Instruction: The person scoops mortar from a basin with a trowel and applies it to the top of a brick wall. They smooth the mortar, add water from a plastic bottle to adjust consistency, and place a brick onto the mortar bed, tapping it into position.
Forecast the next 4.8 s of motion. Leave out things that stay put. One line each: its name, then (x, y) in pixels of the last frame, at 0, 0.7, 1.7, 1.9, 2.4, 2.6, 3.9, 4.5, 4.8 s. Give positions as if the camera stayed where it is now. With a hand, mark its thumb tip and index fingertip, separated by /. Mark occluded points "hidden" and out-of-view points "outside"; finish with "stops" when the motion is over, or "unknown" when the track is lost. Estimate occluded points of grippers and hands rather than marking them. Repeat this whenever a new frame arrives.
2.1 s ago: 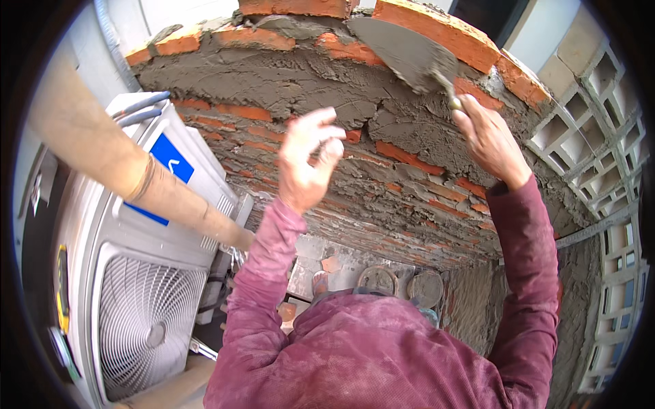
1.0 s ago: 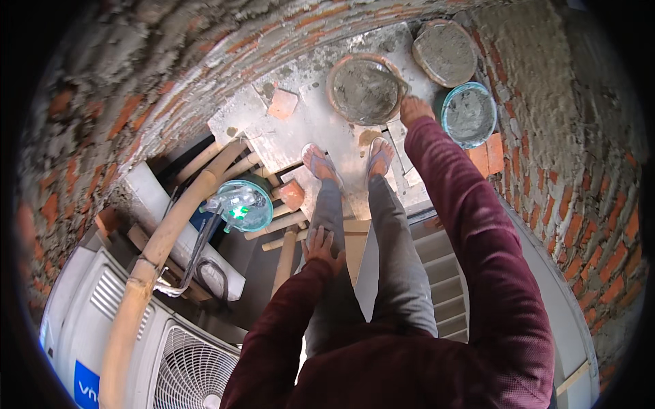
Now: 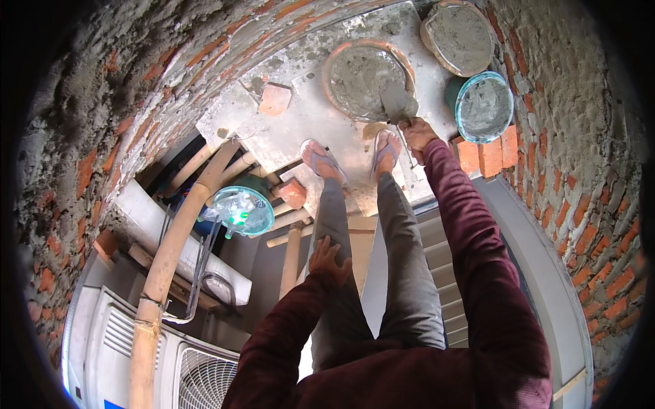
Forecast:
steel trowel with orange handle: (400, 106) (389, 101) hidden hidden hidden hidden hidden (413, 99) (401, 116)
left hand: (348, 262)/(338, 245) (347, 257)/(337, 241) (270, 220)/(268, 201) (259, 202)/(256, 188) (244, 235)/(241, 210) (238, 234)/(242, 217) (278, 267)/(276, 242) (325, 269)/(316, 242) (323, 261)/(316, 238)
right hand: (400, 127)/(405, 133) (405, 139)/(400, 131) unknown

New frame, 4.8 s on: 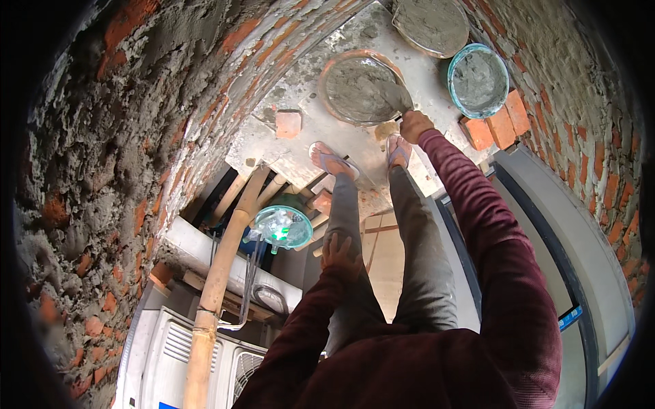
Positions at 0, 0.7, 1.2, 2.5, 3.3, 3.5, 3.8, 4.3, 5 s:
steel trowel with orange handle: (400, 98) (396, 120) hidden hidden hidden hidden hidden hidden hidden
left hand: (360, 259)/(350, 238) (362, 251)/(350, 232) (325, 254)/(309, 227) (268, 230)/(269, 217) (268, 225)/(269, 215) (266, 226)/(266, 214) (271, 231)/(271, 218) (273, 225)/(271, 216) (295, 254)/(290, 236)
right hand: (403, 128)/(403, 123) (427, 163)/(422, 157) unknown

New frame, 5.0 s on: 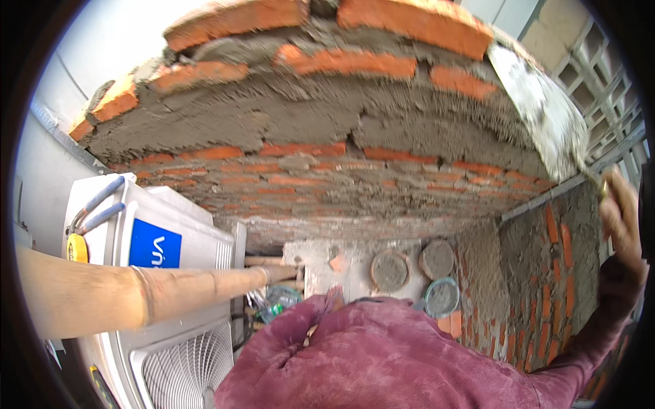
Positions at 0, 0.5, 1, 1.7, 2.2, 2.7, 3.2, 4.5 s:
steel trowel with orange handle: (551, 123) (417, 285) (391, 288) (384, 291) (403, 285) (405, 152) (410, 116) (420, 219)
left hand: (334, 307)/(330, 301) (345, 363)/(337, 346) (345, 356)/(341, 337) (342, 355)/(342, 337) (343, 353)/(340, 335) (334, 318)/(331, 305) (310, 306)/(312, 298) (328, 328)/(326, 310)
right hand: (601, 193)/(597, 189) (427, 302)/(429, 295) (398, 304)/(400, 301) (387, 308)/(390, 305) (409, 303)/(412, 300) (441, 210)/(451, 204) (442, 167)/(431, 177) (420, 261)/(424, 256)

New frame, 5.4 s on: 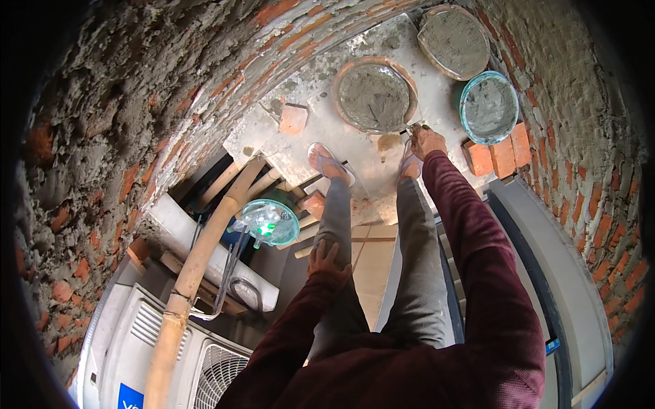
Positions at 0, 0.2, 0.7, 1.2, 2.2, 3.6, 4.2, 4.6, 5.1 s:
steel trowel with orange handle: (394, 117) (389, 117) (392, 111) hidden hidden hidden hidden (474, 143) (425, 98)
left hand: (349, 269)/(337, 244) (346, 269)/(336, 245) (351, 270)/(340, 244) (360, 257)/(349, 231) (285, 228)/(281, 211) (263, 255)/(259, 241) (309, 282)/(305, 264) (366, 294)/(356, 276) (370, 270)/(352, 246)

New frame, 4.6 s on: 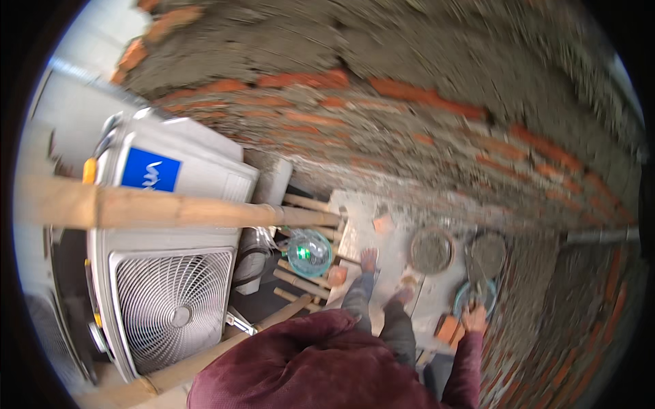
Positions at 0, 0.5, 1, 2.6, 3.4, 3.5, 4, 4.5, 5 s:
steel trowel with orange handle: (476, 274) (459, 263) (451, 261) (435, 258) (442, 265) (450, 268) (492, 303) (476, 296) (474, 291)
left hand: (357, 334)/(356, 321) (362, 328)/(361, 308) (355, 318)/(357, 305) (352, 312)/(354, 301) (353, 311)/(355, 301) (353, 312)/(355, 302) (351, 305)/(354, 294) stops
right hand: (467, 300)/(472, 297) (454, 278)/(458, 276) (445, 277)/(449, 271) (432, 272)/(427, 278) (439, 280)/(440, 282) (445, 289)/(447, 291) (486, 316)/(487, 318) (468, 300)/(468, 301) (472, 293)/(471, 293)

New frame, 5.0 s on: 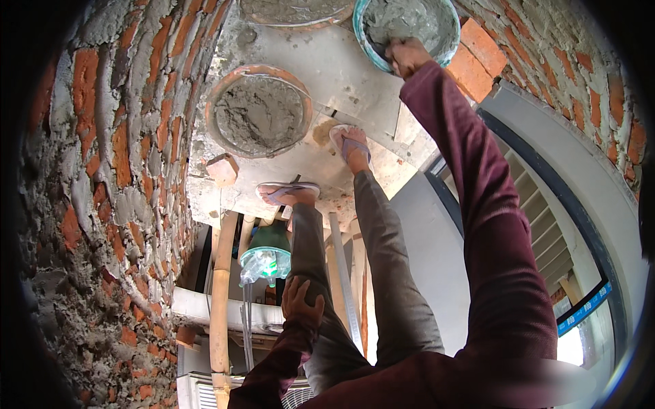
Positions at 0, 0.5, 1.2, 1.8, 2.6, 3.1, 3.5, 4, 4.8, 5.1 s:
steel trowel with orange handle: (387, 45) (403, 47) (418, 40) (387, 44) (328, 102) (296, 123) (268, 133) (263, 119) (301, 107) (287, 103)
left hand: (320, 299)/(308, 283) (322, 299)/(311, 283) (328, 298)/(318, 283) (324, 299)/(314, 284) (337, 292)/(327, 277) (353, 286)/(342, 273) (354, 286)/(344, 274) (359, 286)/(349, 274) (369, 281)/(358, 268) (370, 281)/(359, 268)
right hand: (390, 51)/(390, 55) (413, 84)/(416, 81) (428, 78)/(429, 76) (393, 66)/(392, 65) (372, 156)/(365, 137) (326, 142)/(321, 129) (292, 119)/(294, 133) (304, 133)/(305, 118) (314, 108)/(321, 100) (318, 100)/(315, 88)

